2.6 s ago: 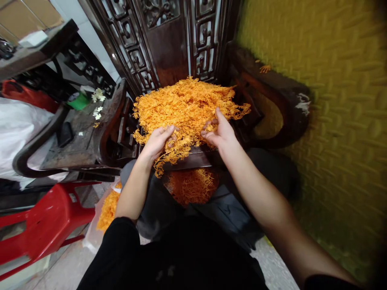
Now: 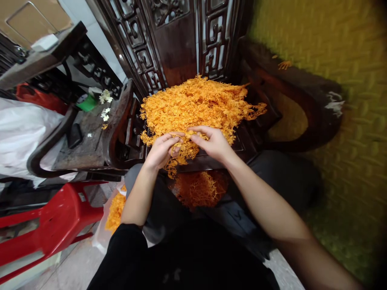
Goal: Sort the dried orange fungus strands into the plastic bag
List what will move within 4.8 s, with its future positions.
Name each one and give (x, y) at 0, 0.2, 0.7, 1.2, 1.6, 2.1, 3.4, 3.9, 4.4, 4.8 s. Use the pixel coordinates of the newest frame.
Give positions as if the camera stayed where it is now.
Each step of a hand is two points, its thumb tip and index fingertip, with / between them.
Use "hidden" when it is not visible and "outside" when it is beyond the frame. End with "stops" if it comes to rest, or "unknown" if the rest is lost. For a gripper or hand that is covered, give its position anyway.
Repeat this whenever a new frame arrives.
orange branched sprig: (178, 153) (191, 160) (182, 145) (186, 150) (178, 143) (170, 140) (136, 138) (171, 159) (145, 134) (160, 142)
handful of small orange strand pieces: hidden hidden hidden hidden hidden (218, 140) (187, 188) (200, 170) (212, 152) (221, 140)
left hand: (183, 139)/(185, 136) (194, 150)/(194, 152) (175, 128)/(181, 126) (184, 131)/(193, 128) (172, 127)/(182, 124) (170, 126)/(174, 133) (166, 127)/(151, 129) (198, 150)/(186, 124) (183, 142)/(184, 134) (190, 137)/(187, 141)
right hand: (191, 134)/(191, 134) (198, 126)/(202, 136) (206, 128)/(201, 126) (184, 141)/(186, 140) (185, 148)/(195, 153) (214, 139)/(224, 136) (183, 183)/(187, 192) (195, 149)/(199, 150) unknown

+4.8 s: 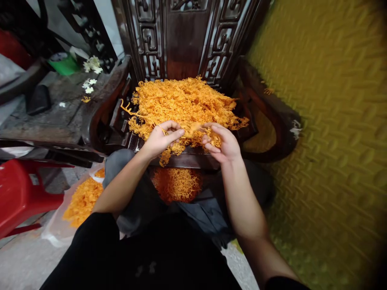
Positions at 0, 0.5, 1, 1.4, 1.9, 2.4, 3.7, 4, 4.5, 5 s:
orange branched sprig: (154, 129) (188, 135) (186, 145) (167, 147) hidden hidden hidden hidden hidden hidden
orange branched sprig: hidden hidden hidden hidden (180, 141) (163, 132) (138, 124) (124, 110) (135, 114) (173, 162)
handful of small orange strand pieces: (213, 139) (201, 137) (201, 143) (229, 136) (199, 140) (189, 144) (190, 146) (190, 147) (189, 148) (230, 135)
left hand: (186, 130)/(181, 133) (185, 134)/(188, 136) (174, 127)/(175, 132) (184, 162)/(176, 157) (182, 133)/(177, 139) (163, 115)/(161, 120) (172, 113)/(164, 122) (148, 96)/(149, 112) (159, 125)/(157, 133) (184, 150)/(205, 150)
right hand: (210, 126)/(204, 126) (203, 124)/(199, 132) (206, 141)/(203, 151) (235, 122)/(228, 129) (187, 134)/(185, 135) (179, 141)/(185, 150) (179, 140)/(180, 148) (191, 133)/(195, 135) (189, 128)/(182, 142) (236, 116)/(231, 125)

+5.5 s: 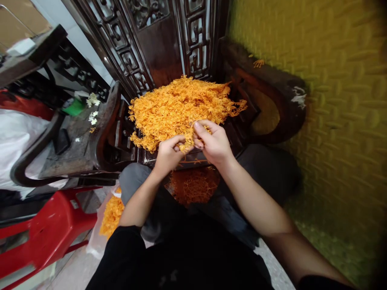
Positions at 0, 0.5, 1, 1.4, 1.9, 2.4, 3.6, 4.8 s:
orange branched sprig: (186, 147) (179, 146) (182, 157) (158, 145) (180, 170) (157, 172) (176, 151) (177, 159)
handful of small orange strand pieces: (210, 132) (202, 136) (194, 139) (195, 153) (196, 139) (205, 134) (193, 146) (203, 138)
left hand: (195, 149)/(189, 144) (184, 138)/(181, 135) (181, 141)/(181, 139) (163, 125)/(158, 133) (181, 139)/(178, 148) (142, 129)/(148, 138) (180, 143)/(175, 148) (185, 142)/(188, 153)
right hand: (196, 122)/(194, 127) (190, 127)/(189, 130) (181, 140)/(180, 134) (182, 146)/(182, 149) (180, 139)/(186, 144) (194, 131)/(199, 136) (186, 145)/(183, 145) (188, 138)/(189, 138)

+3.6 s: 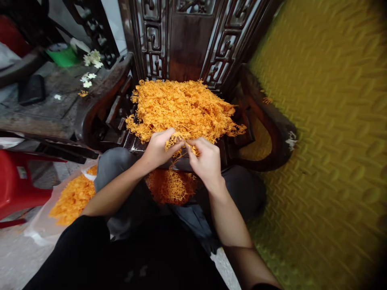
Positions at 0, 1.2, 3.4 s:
orange branched sprig: (177, 149) (176, 157) (157, 182)
handful of small orange strand pieces: (195, 150) (209, 145) (255, 138)
left hand: (184, 143)/(177, 145) (192, 143)/(189, 154) (193, 175)/(185, 177)
right hand: (189, 146)/(185, 145) (197, 140)/(193, 140) (237, 130)/(234, 135)

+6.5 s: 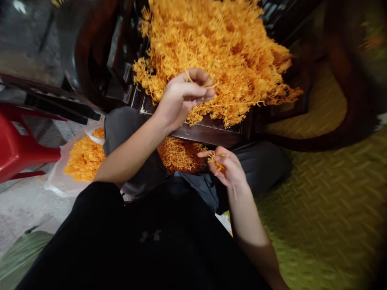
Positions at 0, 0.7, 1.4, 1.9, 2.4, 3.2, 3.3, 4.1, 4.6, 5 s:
long orange branched sprig: hidden (226, 100) (235, 127) (222, 132) (211, 119) (208, 118) (196, 126) (217, 117) (207, 123) (214, 129)
handful of small orange strand pieces: (216, 163) (304, 107) (257, 110) (251, 105) (254, 109) (257, 114) (244, 111) (238, 113) (257, 119) (248, 109)
left hand: (192, 71)/(194, 74) (216, 98)/(196, 86) (214, 87)/(219, 105) (226, 95)/(213, 96) (223, 97)/(209, 88) (212, 86)/(207, 94) (213, 92)/(207, 103) (233, 95)/(216, 107) (209, 72)/(203, 92) (226, 99)/(213, 116)
right hand: (213, 155)/(219, 159) (305, 92)/(295, 85) (256, 95)/(242, 103) (241, 91)/(231, 90) (215, 107)/(204, 100) (270, 91)/(266, 82) (246, 93)/(236, 84) (230, 102)/(225, 99) (240, 114)/(235, 118) (237, 101)/(249, 73)

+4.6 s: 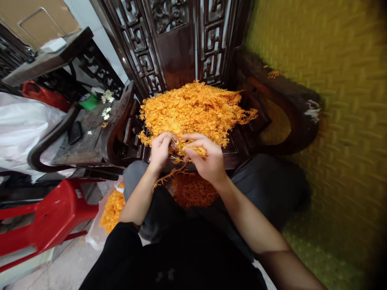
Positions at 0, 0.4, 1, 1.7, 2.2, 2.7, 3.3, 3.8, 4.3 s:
long orange branched sprig: (177, 160) (186, 161) (175, 167) (174, 165) (173, 165) (144, 158) hidden hidden hidden
handful of small orange strand pieces: (197, 151) (201, 144) (194, 149) (212, 146) (192, 156) (182, 167) (227, 149) (179, 184) hidden
left hand: (171, 132)/(175, 141) (185, 142)/(184, 153) (185, 143)/(183, 155) (182, 152)/(187, 153) (184, 148)/(181, 157) (138, 122)/(140, 139) (190, 194)/(185, 173) (192, 182)/(188, 170) (144, 199)/(140, 206)
right hand: (185, 151)/(184, 154) (190, 142)/(190, 127) (187, 148)/(183, 143) (198, 147)/(193, 135) (183, 158)/(179, 149) (177, 166)/(179, 170) (224, 139)/(226, 142) (186, 166)/(161, 172) (152, 195)/(137, 191)

